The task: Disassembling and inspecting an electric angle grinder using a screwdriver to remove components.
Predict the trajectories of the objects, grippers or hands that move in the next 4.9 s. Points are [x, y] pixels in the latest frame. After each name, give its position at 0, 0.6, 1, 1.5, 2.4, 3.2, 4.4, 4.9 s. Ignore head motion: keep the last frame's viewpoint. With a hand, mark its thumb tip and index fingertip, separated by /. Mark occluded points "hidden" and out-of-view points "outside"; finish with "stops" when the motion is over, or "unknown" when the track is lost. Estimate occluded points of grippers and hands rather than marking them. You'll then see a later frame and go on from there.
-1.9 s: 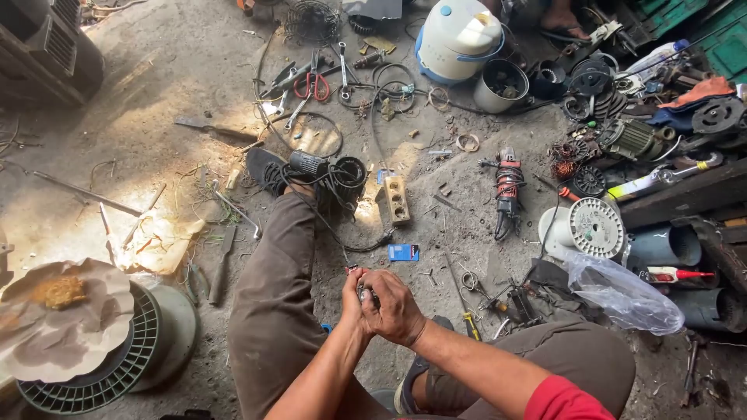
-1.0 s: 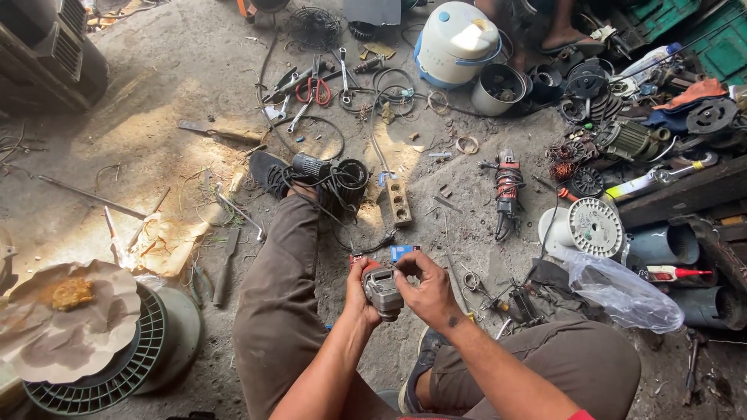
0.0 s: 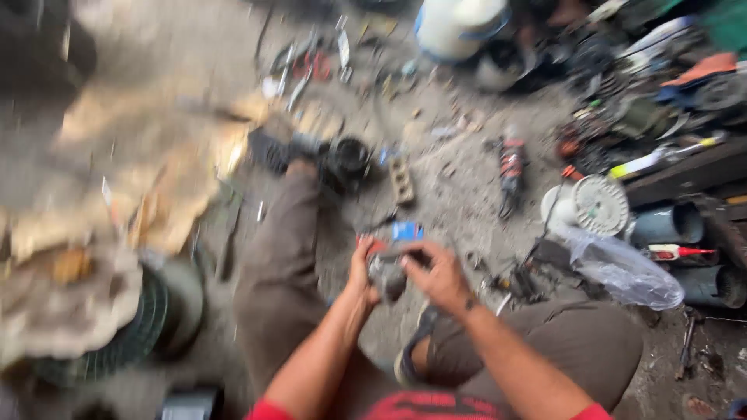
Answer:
red angle grinder with grey metal gear head: [384, 267] [383, 279] [374, 270] [366, 259] [363, 257] [360, 262] [363, 251] [365, 248]
left hand: [367, 238]/[384, 248] [372, 251]/[389, 263] [369, 250]/[381, 261] [366, 243]/[377, 252] [359, 238]/[359, 252] [342, 243]/[368, 248] [357, 245]/[376, 243] [361, 240]/[376, 236]
right hand: [404, 262]/[402, 254] [384, 274]/[378, 268] [385, 277]/[380, 270] [387, 269]/[392, 262] [389, 261]/[395, 266] [436, 276]/[438, 275] [402, 256]/[400, 249] [382, 295]/[392, 264]

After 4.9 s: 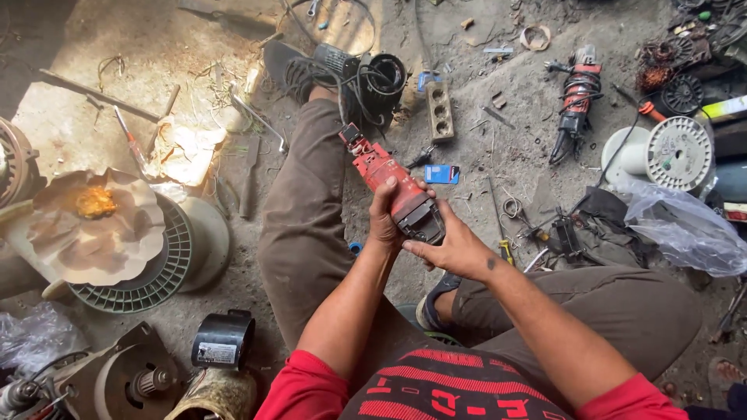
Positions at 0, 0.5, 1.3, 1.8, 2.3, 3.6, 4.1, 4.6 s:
red angle grinder with grey metal gear head: [394, 189] [395, 190] [400, 194] [398, 215] [383, 208] [394, 196] [381, 197] [380, 189]
left hand: [391, 180]/[408, 174] [395, 185]/[409, 183] [399, 178]/[415, 184] [381, 192]/[404, 203] [364, 183]/[383, 200] [369, 172]/[404, 174] [359, 172]/[386, 171] [369, 168]/[385, 180]
right hand: [409, 245]/[424, 209] [405, 246]/[421, 223] [437, 201]/[441, 199] [456, 194]/[453, 197] [457, 192]/[461, 182] [433, 208]/[433, 202] [420, 208]/[426, 209] [480, 236]/[486, 236]

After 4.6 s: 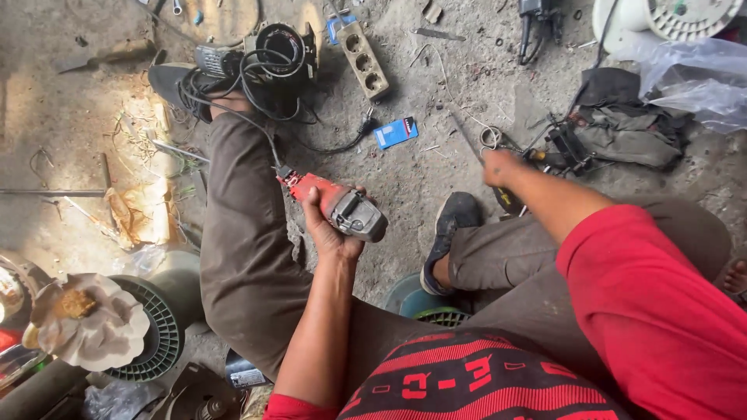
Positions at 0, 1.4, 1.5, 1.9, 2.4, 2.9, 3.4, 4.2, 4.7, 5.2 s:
red angle grinder with grey metal gear head: [334, 203] [354, 190] [352, 194] [353, 193] [355, 192] [356, 194] [357, 193] [350, 204] [358, 202] [361, 200]
long screwdriver with yellow and black handle: [486, 167] [472, 278] [470, 280] [470, 278] [468, 278] [471, 277] [474, 282] [482, 298] [472, 282] [479, 280]
left hand: [309, 191]/[337, 188] [327, 182]/[341, 172] [325, 184]/[343, 175] [325, 185]/[348, 171] [330, 182]/[348, 173] [346, 183]/[358, 180] [342, 180]/[355, 178] [335, 190]/[345, 190] [347, 188]/[356, 189] [350, 186]/[358, 187]
right hand: [483, 173]/[489, 170] [524, 313]/[512, 279] [521, 315]/[510, 282] [523, 316]/[512, 284] [523, 313]/[510, 281] [536, 303]/[531, 278] [532, 315]/[539, 250] [538, 311]/[536, 290] [520, 291]/[522, 255] [532, 300]/[532, 261]

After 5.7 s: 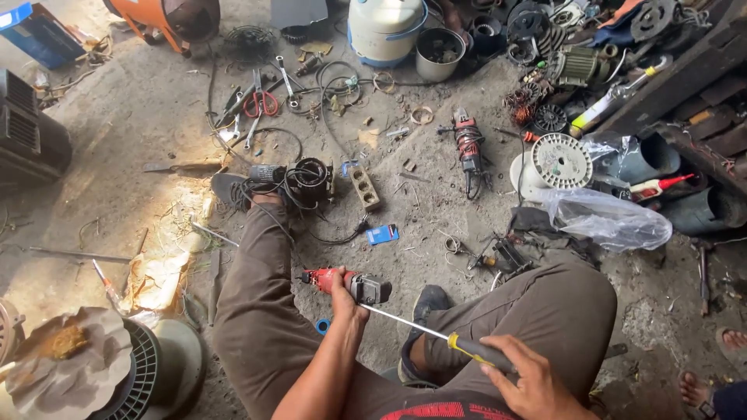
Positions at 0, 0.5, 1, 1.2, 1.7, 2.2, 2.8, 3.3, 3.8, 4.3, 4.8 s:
long screwdriver with yellow and black handle: [439, 335] [440, 340] [442, 335] [452, 330] [454, 336] [450, 335] stops
right hand: [487, 371]/[483, 344] [481, 367]/[475, 349] [495, 372]/[483, 336] [503, 344]/[492, 333] [502, 382]/[500, 333] [501, 375]/[488, 337] [493, 372]/[480, 342] [487, 364]/[477, 338] [481, 363]/[477, 343] stops

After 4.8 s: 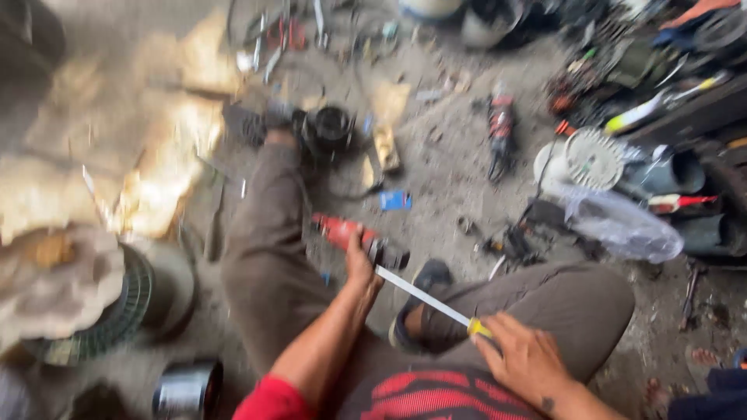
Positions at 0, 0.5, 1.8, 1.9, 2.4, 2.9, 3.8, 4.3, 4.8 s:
red angle grinder with grey metal gear head: [361, 239] [374, 232] [369, 234] [368, 233] [372, 238] [366, 240] [363, 248] stops
long screwdriver with yellow and black handle: [448, 310] [505, 323] [467, 303] [465, 301] [462, 310] [464, 317] [464, 310] stops
left hand: [357, 230]/[365, 233] [357, 221]/[383, 217] [370, 219]/[374, 224] [368, 218]/[372, 222] [372, 224]/[375, 228] [367, 226]/[373, 228] [349, 232]/[362, 235] [355, 228]/[365, 234] [357, 229]/[364, 235]
right hand: [480, 342]/[480, 325] [499, 350]/[492, 343] [508, 348]/[499, 313] [506, 345]/[497, 311] [509, 362]/[489, 332] [512, 354]/[517, 325] [513, 355]/[522, 303] [510, 357]/[517, 304] [511, 351]/[517, 297]

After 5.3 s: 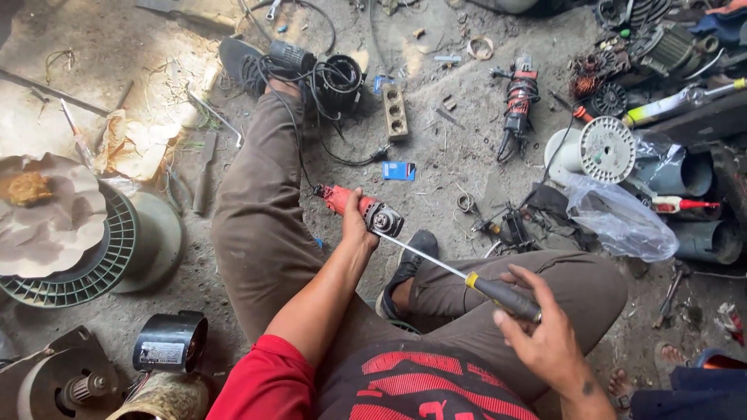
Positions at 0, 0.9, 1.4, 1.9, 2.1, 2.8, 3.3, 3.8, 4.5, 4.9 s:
red angle grinder with grey metal gear head: [361, 209] [363, 208] [363, 208] [364, 207] [364, 209] [367, 200] [367, 205] [374, 176] [363, 187] [363, 187]
long screwdriver with yellow and black handle: [458, 273] [458, 275] [459, 280] [458, 281] [458, 282] [453, 290] [442, 299] [481, 291] [451, 279] [450, 278]
left hand: [357, 189]/[364, 196] [362, 189]/[367, 196] [362, 191]/[367, 198] [363, 190]/[368, 198] [363, 190]/[367, 200] [364, 196]/[367, 203] [371, 192]/[374, 200] [365, 181]/[367, 178] stops
right hand: [500, 320]/[514, 268] [507, 307]/[506, 288] [507, 315]/[507, 294] [499, 321]/[501, 297] [491, 328]/[507, 286] [478, 328]/[472, 296] [466, 332]/[458, 307] [515, 329]/[500, 306] [484, 324]/[477, 288] [483, 322]/[475, 287]

